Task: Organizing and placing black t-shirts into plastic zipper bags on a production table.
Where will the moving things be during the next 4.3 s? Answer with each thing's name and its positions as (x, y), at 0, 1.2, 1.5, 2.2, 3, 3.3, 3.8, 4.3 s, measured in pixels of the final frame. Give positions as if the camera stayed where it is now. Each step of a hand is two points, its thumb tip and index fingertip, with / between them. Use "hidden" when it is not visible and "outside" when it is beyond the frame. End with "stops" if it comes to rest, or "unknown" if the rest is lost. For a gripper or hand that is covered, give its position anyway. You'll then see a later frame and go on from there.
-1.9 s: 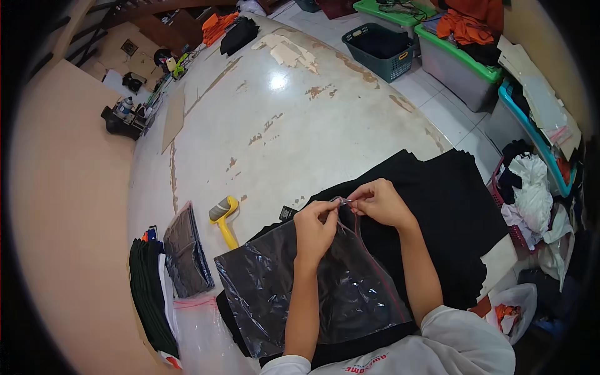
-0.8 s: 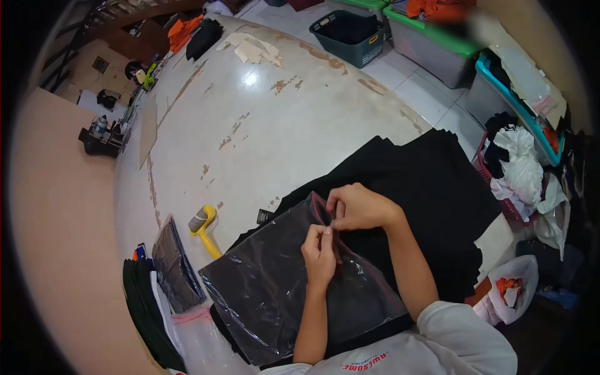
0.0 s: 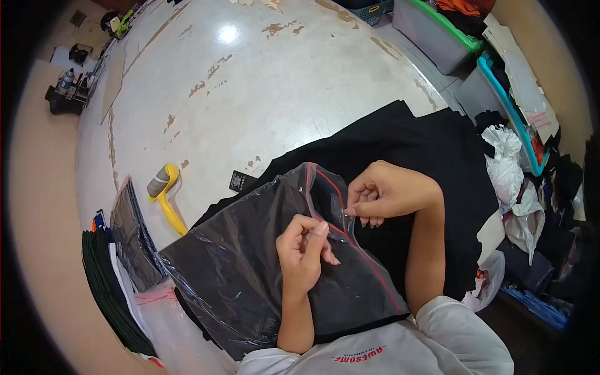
clear plastic zipper bag with red seal: (277, 262) (274, 260) (276, 264) (278, 268) (273, 289) (270, 293) stops
folded black t-shirt: (265, 265) (262, 263) (264, 266) (268, 271) (254, 292) (258, 299) stops
left hand: (321, 224)/(322, 233) (349, 226)/(345, 240) (344, 221)/(348, 225) (367, 236)/(357, 246) (346, 262)/(340, 270) (340, 259)/(335, 268) (363, 267)/(350, 273) (360, 287)/(359, 292)
right hand: (349, 213)/(359, 215) (358, 226)/(365, 221) (360, 220)/(362, 218) (367, 246)/(365, 247) (365, 260)/(362, 261) (363, 254)/(363, 255) (367, 277)/(369, 275) (375, 280)/(376, 281)

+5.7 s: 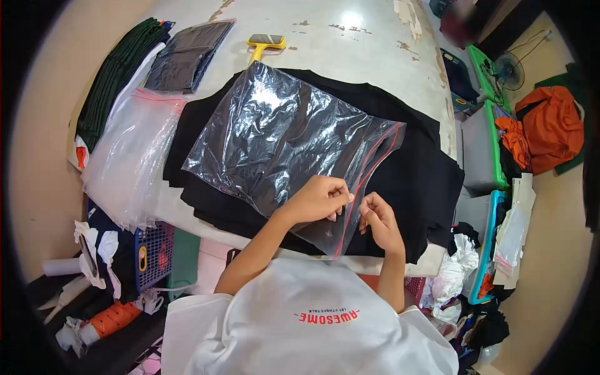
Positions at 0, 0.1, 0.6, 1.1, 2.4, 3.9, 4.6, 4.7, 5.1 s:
clear plastic zipper bag with red seal: (289, 150) (288, 151) (291, 147) (292, 152) (293, 160) (248, 150) (128, 98) (103, 108) (48, 109)
folded black t-shirt: (279, 147) (279, 147) (287, 144) (293, 150) (296, 153) (305, 142) (309, 142) (308, 143) (298, 148)
left hand: (351, 196)/(343, 205) (351, 197)/(343, 206) (322, 172)/(317, 183) (310, 161)/(307, 173) (224, 108)/(221, 114) (162, 69)/(163, 71) unknown
right hand: (361, 208)/(362, 211) (362, 208)/(362, 212) (377, 216)/(375, 222) (375, 221)/(374, 224) (354, 184)/(365, 177) (366, 163)/(380, 154) (370, 163)/(383, 154) (366, 161)/(381, 150) (285, 163)/(285, 148)

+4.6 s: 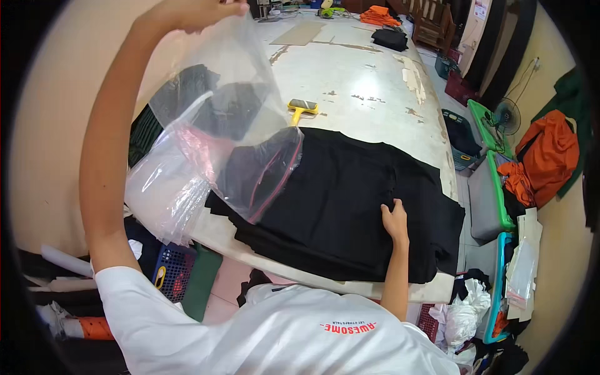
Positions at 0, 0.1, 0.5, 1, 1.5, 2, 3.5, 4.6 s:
clear plastic zipper bag with red seal: (234, 117) (223, 114) (241, 86) (240, 150) (307, 195) (326, 198) (330, 173) (320, 177)
left hand: (245, 6)/(232, 14) outside/(240, 2) outside (188, 62)/(199, 62) (226, 177)/(231, 190) (266, 240)/(271, 242) (298, 221)/(300, 207) (284, 243)/(291, 239)
right hand: (386, 204)/(395, 199) (382, 202)/(394, 194) (324, 196)/(322, 187) (329, 204)/(324, 191) (350, 238)/(359, 234) (333, 264)/(344, 268) (382, 235)/(381, 240) (365, 238)/(364, 241)

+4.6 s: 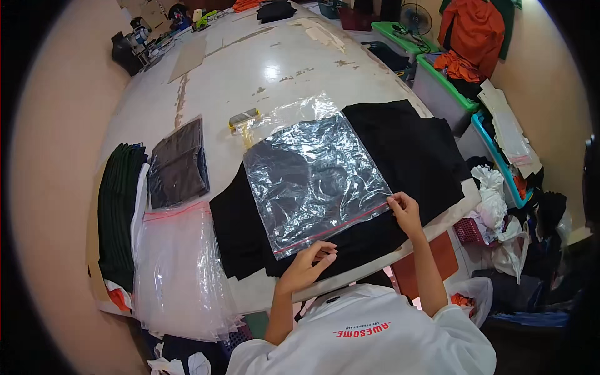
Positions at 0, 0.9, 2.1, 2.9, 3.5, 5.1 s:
clear plastic zipper bag with red seal: (311, 173) (310, 177) (296, 174) stops
left hand: (333, 256)/(333, 248) (344, 265)/(349, 259) (342, 244)/(347, 237) stops
right hand: (389, 198)/(389, 202) (388, 202)/(388, 206) (360, 225)/(360, 228) (361, 223)/(361, 226) (359, 227)/(357, 230) (357, 228)/(356, 230)

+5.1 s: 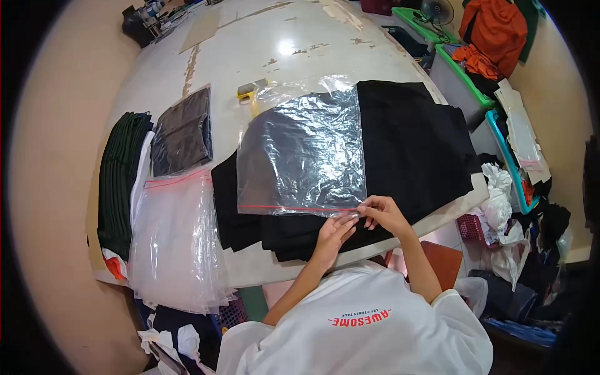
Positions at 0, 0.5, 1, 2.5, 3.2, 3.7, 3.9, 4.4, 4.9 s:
clear plastic zipper bag with red seal: (303, 150) (304, 148) (303, 148) (304, 150) (328, 156) (348, 155) (354, 155) (367, 158) (355, 163)
left hand: (349, 223)/(349, 213) (349, 222)/(349, 212) (348, 221)/(349, 211) (346, 214)/(349, 213) (316, 212)/(314, 211) (291, 212)/(290, 210) (291, 212)/(291, 211) (307, 226)/(307, 227) (317, 243)/(317, 244)
right hand: (361, 208)/(359, 210) (361, 208)/(359, 210) (362, 207)/(360, 210) (357, 216)/(356, 221) (392, 219)/(390, 224) (421, 218)/(418, 221) (429, 217)/(427, 221) (447, 203)/(444, 207) (439, 198)/(437, 201)

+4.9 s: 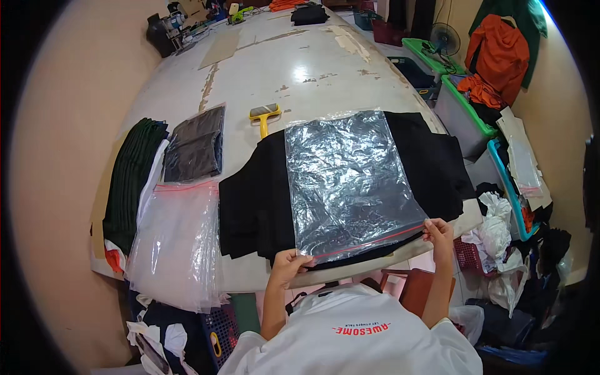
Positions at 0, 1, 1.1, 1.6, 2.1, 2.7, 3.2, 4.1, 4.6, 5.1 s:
clear plastic zipper bag with red seal: (349, 185) (343, 181) (342, 181) (342, 179) (342, 178) (341, 181) (349, 177) (346, 177) (255, 167) (169, 244)
left hand: (310, 256)/(310, 257) (308, 258)/(311, 258) (307, 257)/(311, 257) (309, 255)/(313, 257) (309, 255)/(313, 256) (317, 260)/(320, 261) (271, 181)/(275, 182) (270, 127)/(269, 131) (165, 150)/(166, 156) (164, 318)/(168, 318)
right hand: (429, 220)/(427, 223) (423, 218)/(421, 220) (423, 216)/(421, 218) (422, 213)/(420, 215) (421, 211)/(419, 214) (422, 210)/(421, 212) (426, 223)/(426, 219) (363, 247)/(360, 251) (332, 204)/(333, 213) (213, 181)/(217, 183)

